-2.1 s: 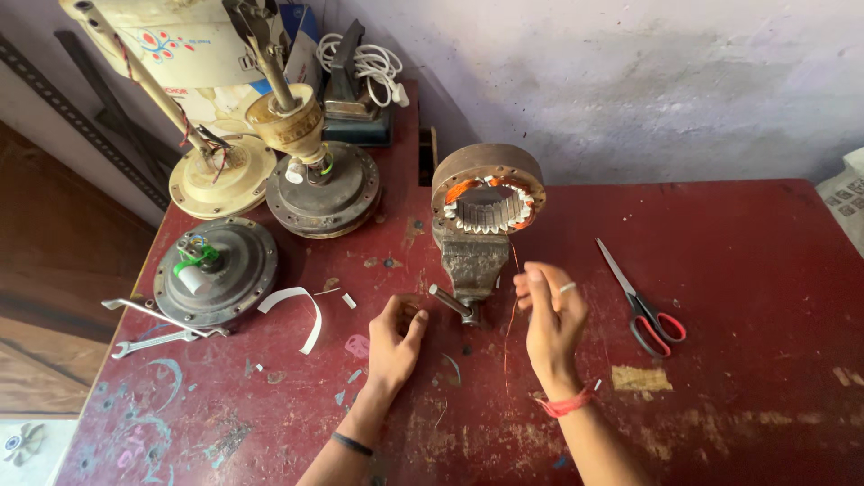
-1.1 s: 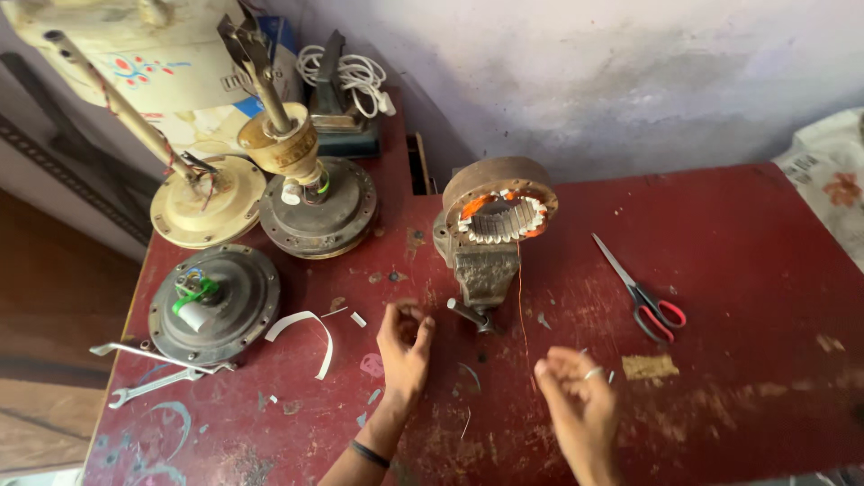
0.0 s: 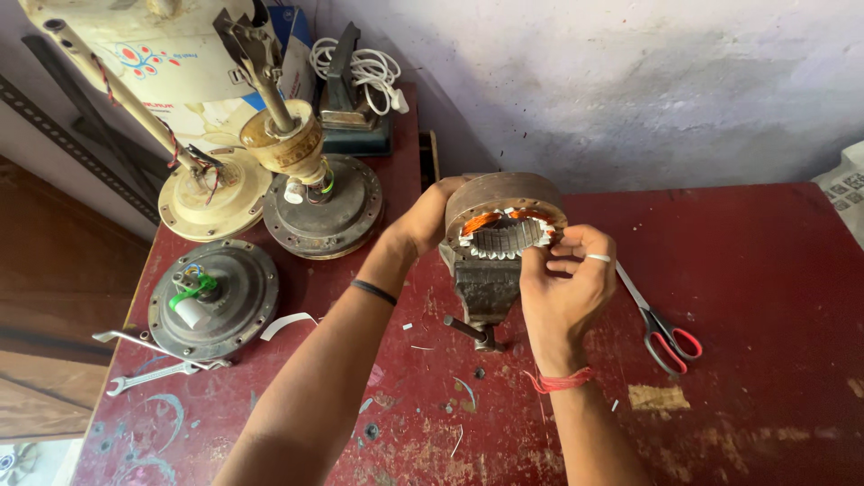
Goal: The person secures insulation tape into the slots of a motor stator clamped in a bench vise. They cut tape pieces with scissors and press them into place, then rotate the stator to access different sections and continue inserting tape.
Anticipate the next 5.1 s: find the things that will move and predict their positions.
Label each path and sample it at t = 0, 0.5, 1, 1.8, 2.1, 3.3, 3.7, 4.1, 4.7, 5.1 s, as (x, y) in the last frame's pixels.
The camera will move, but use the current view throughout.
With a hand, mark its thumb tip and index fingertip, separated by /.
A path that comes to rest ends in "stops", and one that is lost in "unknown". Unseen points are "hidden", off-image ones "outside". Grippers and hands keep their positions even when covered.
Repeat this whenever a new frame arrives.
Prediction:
thin copper wire strand: (539, 400) (539, 400) (531, 339) (549, 403) (527, 329) (519, 359) (534, 318) (532, 348) (548, 350) (548, 314)
left hand: (472, 184)/(499, 189) (428, 252)/(421, 203) (547, 329)/(526, 317) (526, 259)/(549, 276) (524, 254)/(546, 273) (530, 273)/(550, 286) (540, 326)/(556, 337) (536, 413)/(541, 428) (547, 350)/(543, 355) (542, 303)/(550, 302)
right hand: (538, 245)/(567, 231) (538, 256)/(583, 170) (543, 257)/(532, 204) (546, 252)/(538, 200) (541, 249)/(539, 204) (541, 256)/(542, 214) (542, 260)/(542, 215) (543, 258)/(545, 213) (544, 260)/(537, 231) (546, 255)/(538, 236)

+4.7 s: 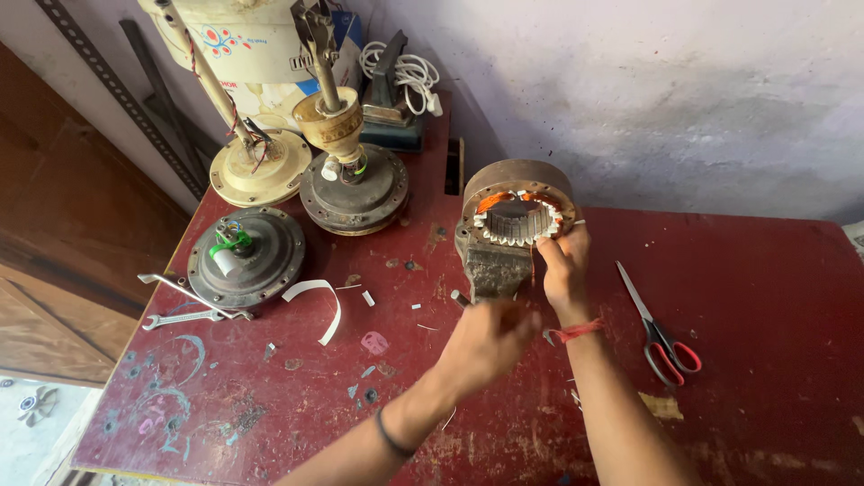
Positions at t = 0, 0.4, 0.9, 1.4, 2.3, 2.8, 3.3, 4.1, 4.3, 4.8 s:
thin copper wire strand: (533, 304) (538, 280) (516, 332) (532, 356) (537, 326) (535, 304) (530, 334) (521, 287) (515, 317) (520, 335)
left hand: (535, 316)/(533, 325) (537, 279)/(545, 281) (502, 411)/(505, 428) (540, 300)/(536, 307) (502, 408)/(481, 413) (463, 234)/(447, 166) (510, 242)/(507, 207) (496, 245)/(476, 178) (490, 277)/(497, 248) (508, 296)/(520, 286)
right hand: (543, 240)/(540, 214) (546, 238)/(542, 221) (544, 240)/(541, 213) (544, 238)/(540, 211) (543, 241)/(546, 205) (526, 312)/(537, 301) (510, 379)/(510, 372) (518, 300)/(523, 292) (515, 335)/(517, 326) (522, 359)/(519, 345)

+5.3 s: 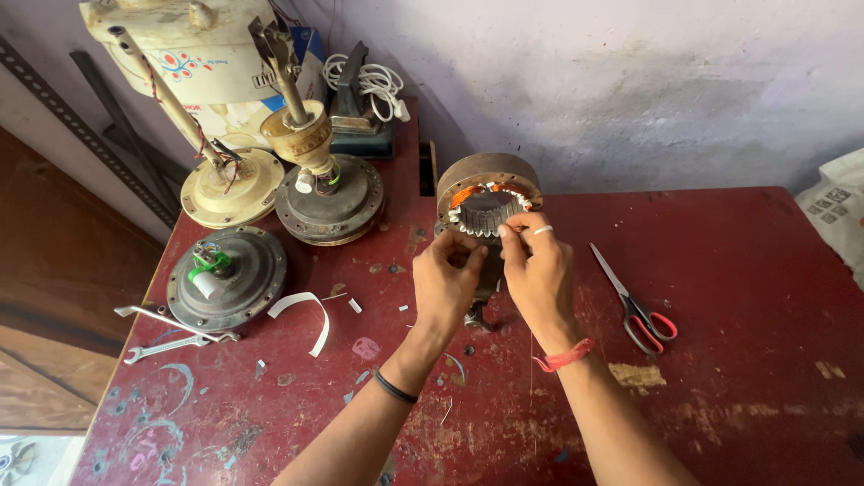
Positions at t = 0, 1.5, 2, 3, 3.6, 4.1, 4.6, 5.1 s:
thin copper wire strand: (505, 257) (540, 309) (489, 244) (484, 223) (494, 241) (496, 229) hidden hidden
left hand: (485, 249)/(475, 247) (499, 256)/(497, 253) (480, 245)/(471, 252) (480, 234)/(480, 201) (485, 245)/(481, 198) (486, 249)/(472, 185) (481, 247)/(481, 208) (482, 249)/(483, 207)
right hand: (504, 227)/(511, 224) (519, 228)/(526, 217) (489, 217)/(494, 221) (480, 218)/(494, 208) (490, 234)/(493, 232) (488, 214)/(494, 216) (498, 241)/(496, 220) (491, 238)/(496, 216)

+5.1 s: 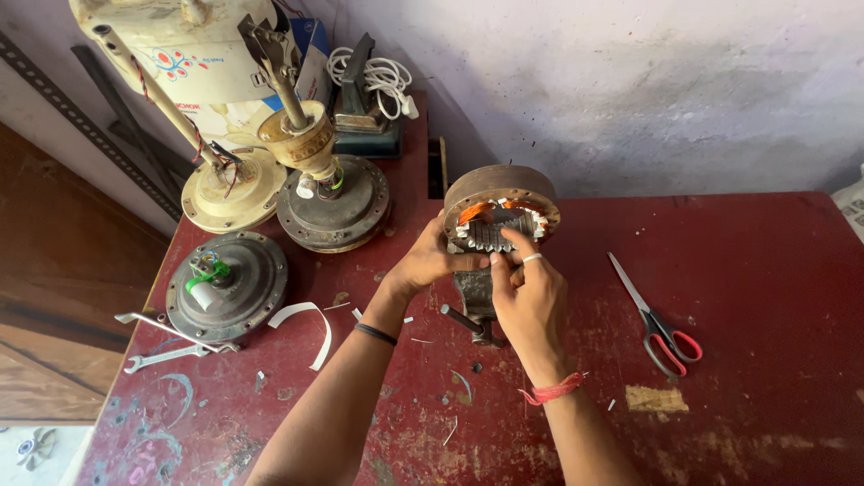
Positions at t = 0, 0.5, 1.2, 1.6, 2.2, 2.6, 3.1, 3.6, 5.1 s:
left hand: (487, 266)/(489, 220) (486, 266)/(494, 217) (490, 264)/(484, 220) (489, 265)/(485, 219) (486, 264)/(484, 216) (484, 259)/(479, 219) (483, 260)/(482, 219) (481, 262)/(483, 220) (457, 253)/(475, 219)
right hand: (496, 256)/(502, 232) (491, 280)/(478, 246) (501, 280)/(506, 260) (505, 274)/(505, 260) (512, 280)/(514, 254) (501, 275)/(505, 264) (499, 268)/(502, 250) (490, 299)/(488, 271) (516, 294)/(514, 263)

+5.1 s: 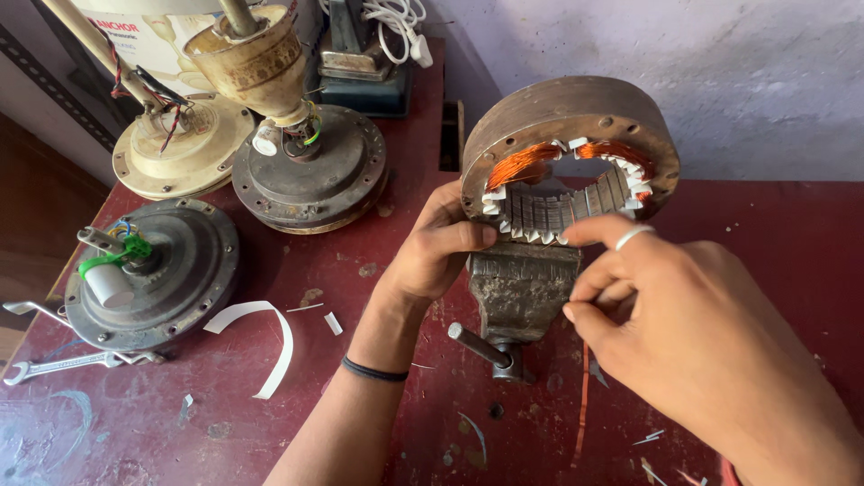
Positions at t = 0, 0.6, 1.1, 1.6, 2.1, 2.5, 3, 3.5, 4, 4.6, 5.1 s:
thin copper wire strand: (585, 371) (585, 371) (585, 371) (585, 371) (585, 371) (585, 371) (585, 371) (585, 371) (585, 371) (585, 371) (598, 355)
left hand: (486, 240)/(518, 186) (502, 245)/(513, 187) (535, 252)/(540, 183) (533, 255)/(540, 183) (534, 254)/(540, 183) (534, 254)/(542, 178) (535, 254)/(543, 178) (536, 253)/(541, 182) (536, 255)/(540, 180) (531, 258)/(537, 185) (544, 258)/(542, 183)
right hand: (584, 312)/(580, 259) (573, 314)/(562, 271) (573, 326)/(558, 279) (526, 359)/(523, 242) (512, 378)/(520, 237) (508, 381)/(524, 242) (503, 372)/(527, 242) (508, 370)/(526, 246) (493, 373)/(506, 236) (571, 285)/(578, 247) (590, 285)/(598, 249)

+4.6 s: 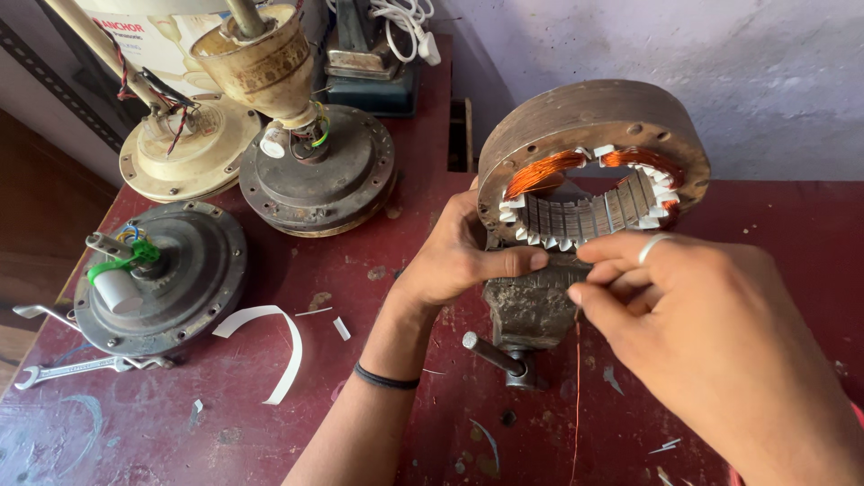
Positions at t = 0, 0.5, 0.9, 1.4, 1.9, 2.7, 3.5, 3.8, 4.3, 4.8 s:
thin copper wire strand: (578, 367) (614, 366) (564, 355) (553, 363) (585, 366) (551, 361) stops
left hand: (542, 264)/(548, 189) (556, 265)/(553, 188) (530, 255)/(537, 185) (551, 257)/(549, 185) (551, 265)/(550, 186) (549, 268)/(553, 183) (549, 259)/(553, 169) (545, 257)/(548, 184) (528, 261)/(542, 204) (529, 256)/(540, 191)
right hand: (584, 292)/(590, 253) (604, 293)/(612, 256) (565, 299)/(568, 253) (572, 326)/(566, 266) (593, 275)/(602, 258) (622, 289)/(618, 264) (594, 262)/(581, 186) (603, 265)/(574, 187) (583, 263)/(589, 181) (595, 259)/(600, 181)

